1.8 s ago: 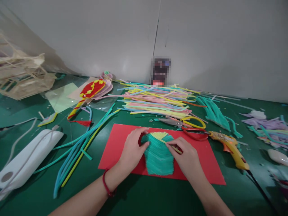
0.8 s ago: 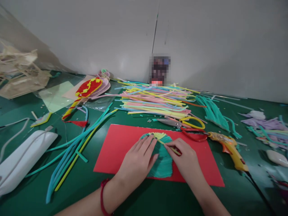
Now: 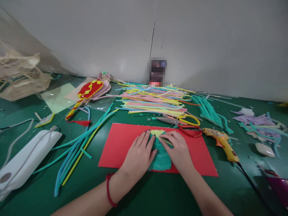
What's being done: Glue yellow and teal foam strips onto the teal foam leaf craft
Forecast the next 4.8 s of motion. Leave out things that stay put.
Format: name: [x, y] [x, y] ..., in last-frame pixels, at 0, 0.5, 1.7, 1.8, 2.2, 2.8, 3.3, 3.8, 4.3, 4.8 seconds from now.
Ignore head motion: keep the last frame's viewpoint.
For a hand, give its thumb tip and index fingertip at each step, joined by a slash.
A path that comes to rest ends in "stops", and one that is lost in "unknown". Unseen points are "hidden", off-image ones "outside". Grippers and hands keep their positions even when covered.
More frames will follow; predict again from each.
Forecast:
right hand: [161, 139]/[159, 138] [160, 137]/[158, 138] [159, 136]/[159, 138] [159, 136]/[159, 139] [159, 136]/[159, 139] [157, 135]/[158, 138] [161, 133]/[159, 136] [167, 143]/[160, 135] [168, 145]/[161, 136] [168, 145]/[161, 137]

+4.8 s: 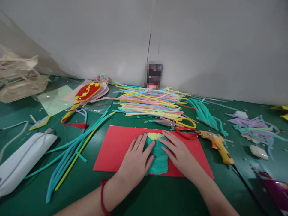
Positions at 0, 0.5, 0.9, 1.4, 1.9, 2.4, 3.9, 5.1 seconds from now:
yellow hot glue gun: [217, 142] [217, 142] [217, 142] [217, 142] [217, 142] [217, 142] [214, 142] [186, 128]
left hand: [153, 154]/[155, 141] [153, 155]/[155, 142] [153, 154]/[155, 142] [153, 154]/[155, 142] [151, 154]/[152, 139] [146, 145]/[148, 134] unknown
right hand: [165, 148]/[158, 139] [160, 150]/[157, 134] [159, 150]/[157, 134] [157, 152]/[154, 136] [156, 151]/[153, 137] [155, 151]/[152, 137] [214, 148]/[216, 150] [182, 136]/[183, 133]

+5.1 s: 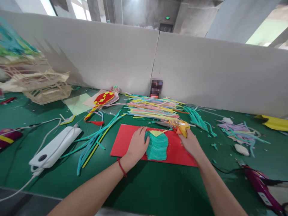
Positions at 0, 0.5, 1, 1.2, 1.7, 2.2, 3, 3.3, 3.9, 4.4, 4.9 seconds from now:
short pale yellow strip: [157, 136] [157, 136] [157, 136] [157, 136] [157, 136] [157, 136] [157, 136] [157, 137] [156, 137] [156, 132] [150, 127]
yellow hot glue gun: [181, 127] [176, 127] [172, 127] [171, 127] [174, 128] [174, 127] [173, 127] [174, 127] [175, 129] [180, 127] [178, 130]
left hand: [148, 136]/[147, 127] [145, 134]/[143, 125] [146, 134]/[144, 125] [145, 134]/[144, 125] [147, 136]/[146, 128] [146, 136]/[146, 130] [149, 135]/[152, 133] [148, 132]/[149, 133] [148, 133]/[148, 134] [147, 129]/[145, 131] [143, 127]/[144, 126]
right hand: [179, 134]/[179, 132] [173, 135]/[174, 134] [171, 135]/[173, 130] [171, 134]/[172, 130] [173, 137]/[174, 134] [172, 134]/[173, 133] [172, 134]/[172, 133] [172, 134]/[172, 135] [169, 137]/[174, 136] [170, 134]/[178, 136] [175, 139]/[180, 133]

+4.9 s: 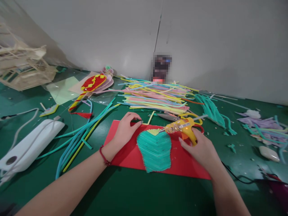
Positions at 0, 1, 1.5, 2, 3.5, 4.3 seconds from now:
yellow hot glue gun: [185, 126] [181, 129] [183, 129] [185, 128] [188, 126] [192, 123]
left hand: [140, 121]/[141, 121] [145, 126]/[145, 127] [146, 129]/[146, 127] [146, 129]/[146, 128] [146, 129]/[146, 128] [148, 138]/[144, 133]
right hand: [180, 137]/[187, 130] [180, 140]/[182, 131] [182, 139]/[184, 131] [185, 139]/[186, 132] [189, 138]/[189, 131] [187, 134]/[192, 131]

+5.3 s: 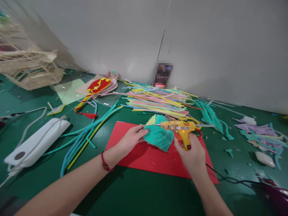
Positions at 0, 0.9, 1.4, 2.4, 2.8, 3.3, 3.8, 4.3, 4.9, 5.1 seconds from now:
teal leaf craft with yellow top: [159, 134] [159, 136] [159, 136] [159, 135] [159, 134] [159, 135] [160, 135] [161, 161] [154, 159] [154, 159]
yellow hot glue gun: [183, 128] [176, 129] [176, 129] [180, 128] [183, 129] [184, 129] [200, 126] [208, 125] [198, 129] [198, 128]
left hand: [150, 130]/[150, 130] [150, 132]/[151, 134] [152, 131]/[151, 133] [151, 131]/[150, 132] [151, 131]/[150, 132] [151, 132]/[151, 132] [150, 130]/[150, 130] [156, 143]/[156, 129] [143, 128]/[148, 126] [141, 126]/[144, 124]
right hand: [176, 137]/[181, 135] [173, 139]/[175, 133] [173, 138]/[175, 134] [176, 138]/[179, 134] [178, 138]/[182, 136] [180, 138]/[184, 134] [190, 134]/[196, 136] [197, 131]/[202, 134] [193, 132]/[206, 127] [195, 132]/[202, 125]

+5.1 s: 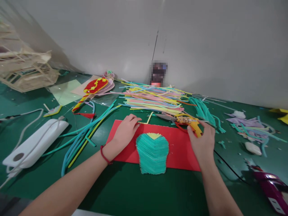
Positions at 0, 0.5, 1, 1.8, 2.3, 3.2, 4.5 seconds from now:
teal leaf craft with yellow top: [153, 153] [153, 153] [153, 153] [159, 155] [156, 150] stops
short pale yellow strip: [148, 123] [147, 122] [159, 142] [160, 135] [154, 139] stops
left hand: [138, 124]/[142, 121] [139, 122]/[139, 125] [151, 137]/[151, 139] [155, 148]/[162, 141] [160, 159]/[159, 146] [156, 155]/[153, 143] [155, 155]/[154, 142]
right hand: [189, 126]/[196, 120] [181, 129]/[179, 125] [172, 129]/[167, 126] [164, 133]/[163, 133] stops

